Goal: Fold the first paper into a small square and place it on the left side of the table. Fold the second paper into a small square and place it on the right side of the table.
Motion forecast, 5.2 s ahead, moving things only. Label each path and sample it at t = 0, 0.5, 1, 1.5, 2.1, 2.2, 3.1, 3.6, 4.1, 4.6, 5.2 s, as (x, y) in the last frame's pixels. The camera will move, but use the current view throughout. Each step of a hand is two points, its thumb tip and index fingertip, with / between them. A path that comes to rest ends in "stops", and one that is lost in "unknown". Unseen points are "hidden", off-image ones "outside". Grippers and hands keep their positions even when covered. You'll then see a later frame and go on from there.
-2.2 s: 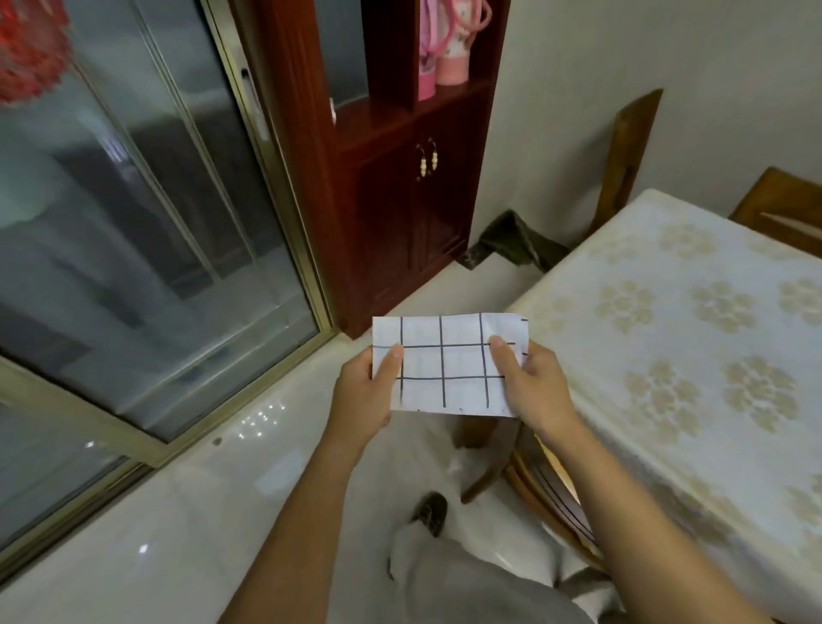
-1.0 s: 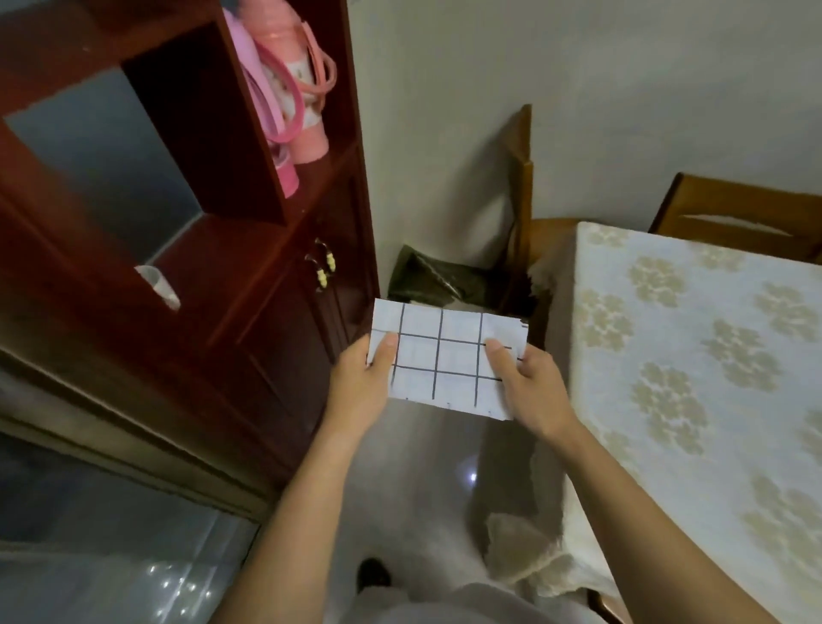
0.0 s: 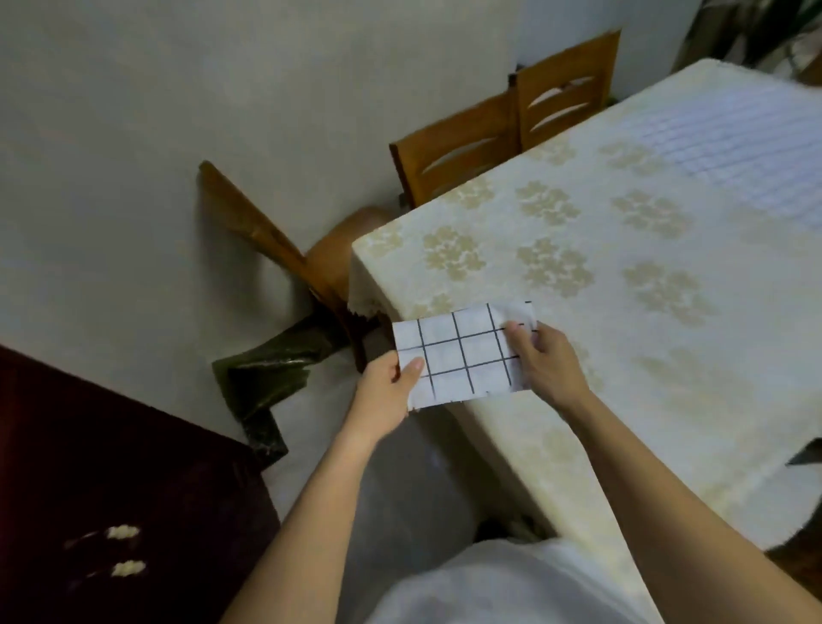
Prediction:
small folded grid-patterned paper: (465, 354) (590, 440) (594, 464) (600, 461) (598, 464) (595, 461) (597, 451) stops
left hand: (418, 361)/(427, 352) (544, 419)/(541, 427) (545, 459)/(535, 467) (564, 451)/(546, 443) (577, 488)/(575, 411) (564, 486)/(571, 407) (688, 414)/(686, 411) outside outside outside outside
right hand: (509, 326)/(520, 359) (647, 452)/(647, 472) (659, 470)/(657, 479) (675, 467)/(718, 455) (610, 468)/(636, 432) (617, 468)/(651, 434) outside/(821, 427) outside outside outside outside

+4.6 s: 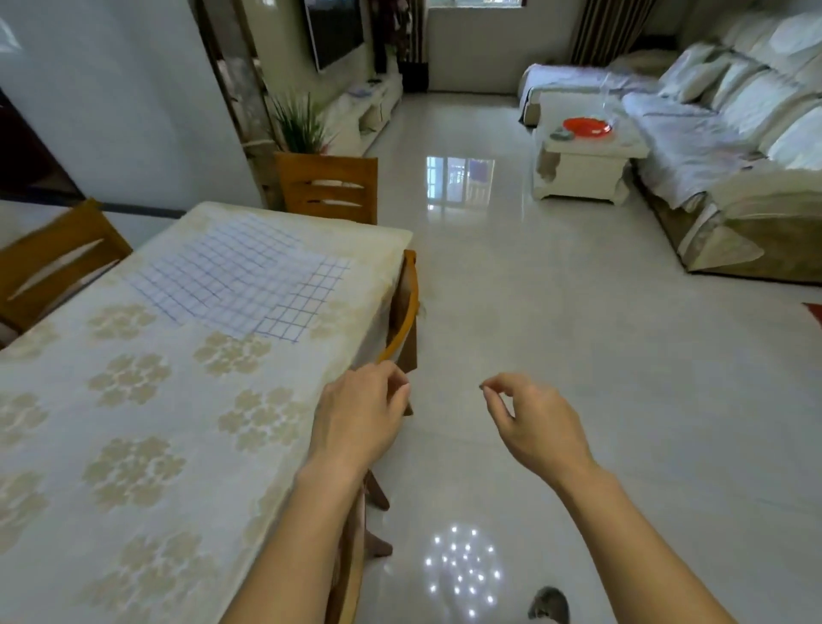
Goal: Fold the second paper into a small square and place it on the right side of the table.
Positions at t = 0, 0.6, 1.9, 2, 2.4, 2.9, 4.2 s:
white grid-patterned paper sheet: (214, 266) (214, 266) (214, 266) (214, 266) (214, 266) (214, 266) (269, 265)
left hand: (410, 380)/(411, 382) (428, 242)/(428, 248) (356, 187)/(347, 195) (356, 192)/(349, 201) (328, 213)/(320, 222) (306, 238)/(285, 247) (273, 270)/(266, 272)
right hand: (490, 390)/(484, 390) (489, 220)/(488, 233) (360, 164)/(353, 170) (355, 167)/(348, 173) (332, 181)/(327, 187) (306, 220)/(288, 219) (338, 239)/(339, 242)

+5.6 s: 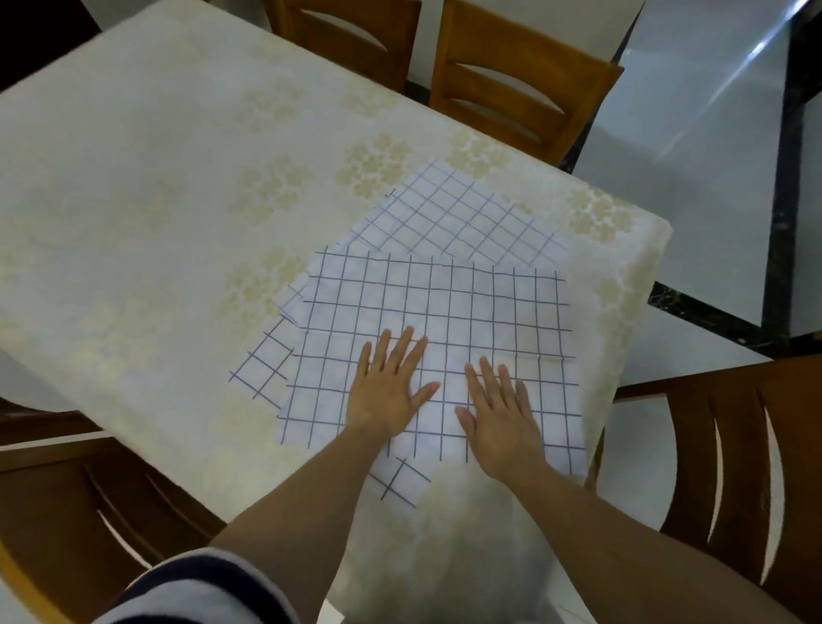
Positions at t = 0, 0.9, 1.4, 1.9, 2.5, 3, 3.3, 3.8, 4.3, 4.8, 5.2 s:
white grid-patterned paper sheet: (434, 355) (435, 354) (435, 354) (435, 354) (435, 354) (438, 356) (439, 355) (436, 356) (403, 362) (366, 355) (369, 353)
left hand: (435, 381)/(419, 335) (396, 290)/(388, 259) (388, 285)/(372, 250) (366, 364)/(349, 327) (430, 388)/(416, 337) (438, 405)/(434, 306) (437, 407)/(437, 305) (432, 409)/(436, 303) (362, 284)/(357, 270) (315, 331)/(306, 310) (310, 341)/(293, 315)
right hand: (463, 405)/(477, 365) (453, 296)/(468, 266) (483, 297)/(502, 270) (490, 388)/(518, 352) (522, 393)/(557, 369) (561, 346)/(572, 359) (576, 342)/(578, 361) (562, 315)/(563, 352) (413, 264)/(408, 246) (366, 331)/(371, 304) (364, 379)/(374, 322)

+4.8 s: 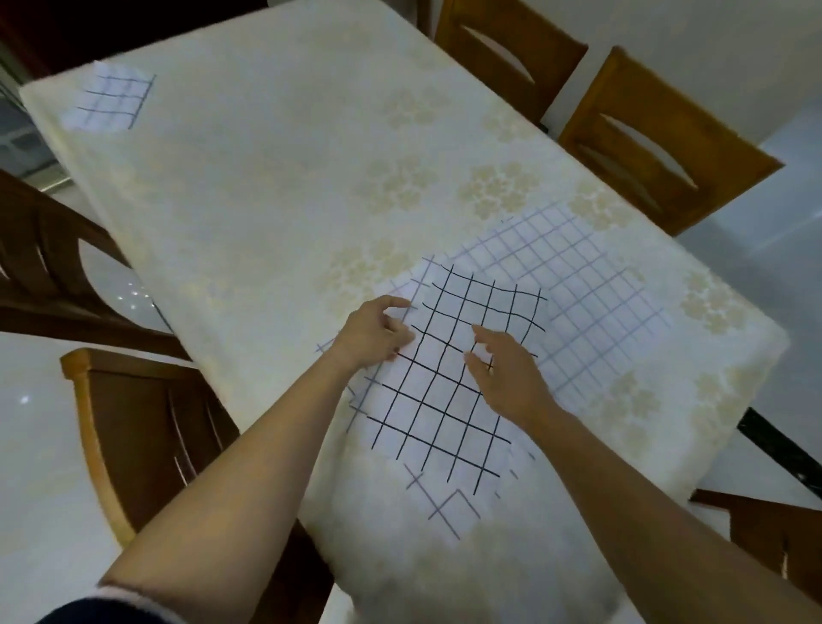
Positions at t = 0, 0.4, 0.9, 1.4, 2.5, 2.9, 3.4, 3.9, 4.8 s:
left hand: (415, 333)/(409, 309) (402, 340)/(390, 310) (393, 351)/(386, 307) (396, 327)/(383, 295) (511, 404)/(513, 361) (510, 404)/(513, 361) (510, 406)/(495, 359) (504, 402)/(503, 362) (487, 409)/(502, 383)
right hand: (468, 350)/(475, 324) (444, 394)/(467, 341) (427, 399)/(449, 341) (477, 352)/(493, 317) (527, 288)/(536, 294) (524, 299)/(539, 300) (503, 361)/(491, 335) (510, 339)/(509, 308) (520, 390)/(530, 390)

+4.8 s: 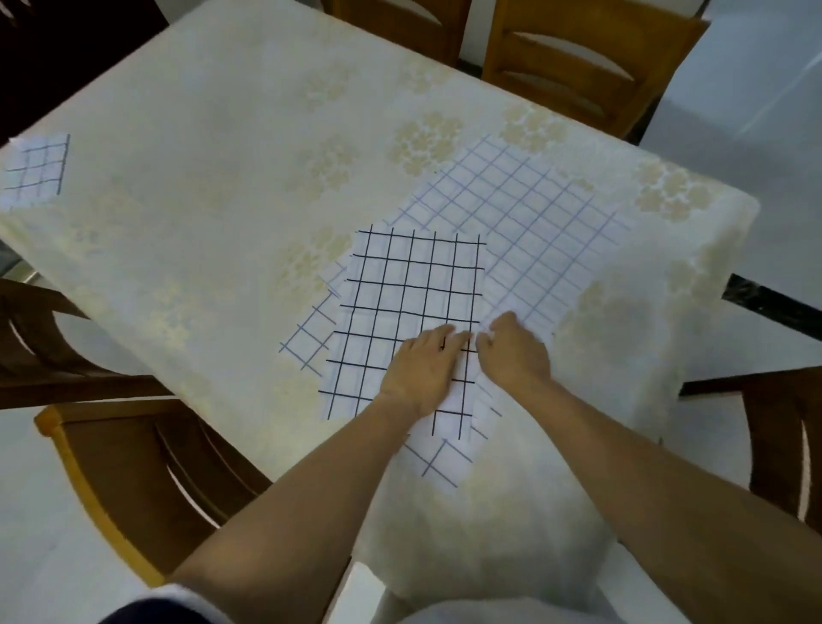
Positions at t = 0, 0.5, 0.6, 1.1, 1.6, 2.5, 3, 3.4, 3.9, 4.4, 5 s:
white grid-patterned paper sheet: (407, 328) (426, 333) (437, 353) (523, 400) (524, 393) (525, 394) (525, 394) (530, 394) (535, 400) (530, 403) (465, 392)
left hand: (455, 358)/(465, 329) (477, 353)/(479, 331) (484, 339)/(483, 326) (441, 311)/(431, 318) (491, 348)/(490, 313) (502, 387)/(487, 336) (523, 431)/(515, 328) (523, 433)/(516, 327) (519, 438)/(515, 325) (520, 437)/(515, 324) (423, 352)/(422, 326)
right hand: (483, 331)/(496, 329) (487, 387)/(511, 397) (516, 388)/(537, 393) (601, 334)/(605, 336) (527, 355)/(536, 320) (616, 385)/(650, 365) (611, 378)/(634, 390) (623, 394)/(624, 403) (638, 391)/(637, 398) (585, 370)/(599, 323) (458, 368)/(475, 323)

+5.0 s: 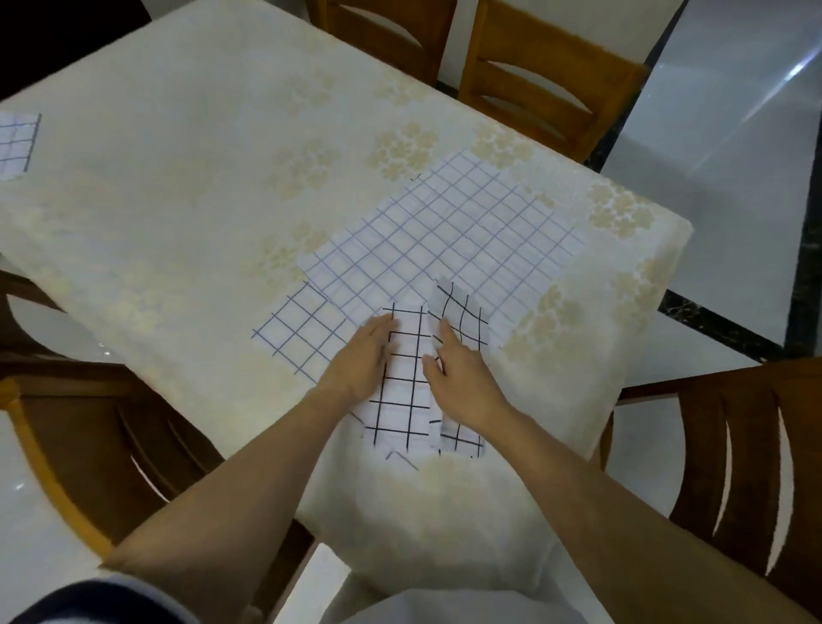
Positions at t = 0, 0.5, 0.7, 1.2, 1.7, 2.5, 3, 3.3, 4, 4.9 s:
white grid-patterned paper sheet: (430, 380) (425, 376) (422, 375) (421, 372) (426, 372) (426, 374) (425, 374) (429, 379) (495, 395) (503, 395)
left hand: (393, 342)/(394, 319) (376, 351)/(377, 319) (375, 350)/(376, 318) (384, 357)/(382, 322) (385, 358)/(383, 323) (385, 360)/(383, 323) (379, 341)/(370, 312) (483, 371)/(501, 360) (454, 331)/(445, 324) (493, 429)/(493, 343)
right hand: (425, 353)/(442, 314) (401, 378)/(417, 336) (396, 393)/(410, 342) (397, 383)/(415, 335) (464, 347)/(471, 311) (464, 425)/(473, 345) (468, 388)/(498, 371) (463, 404)/(478, 417) (560, 345)/(563, 344) (517, 360)/(541, 346)

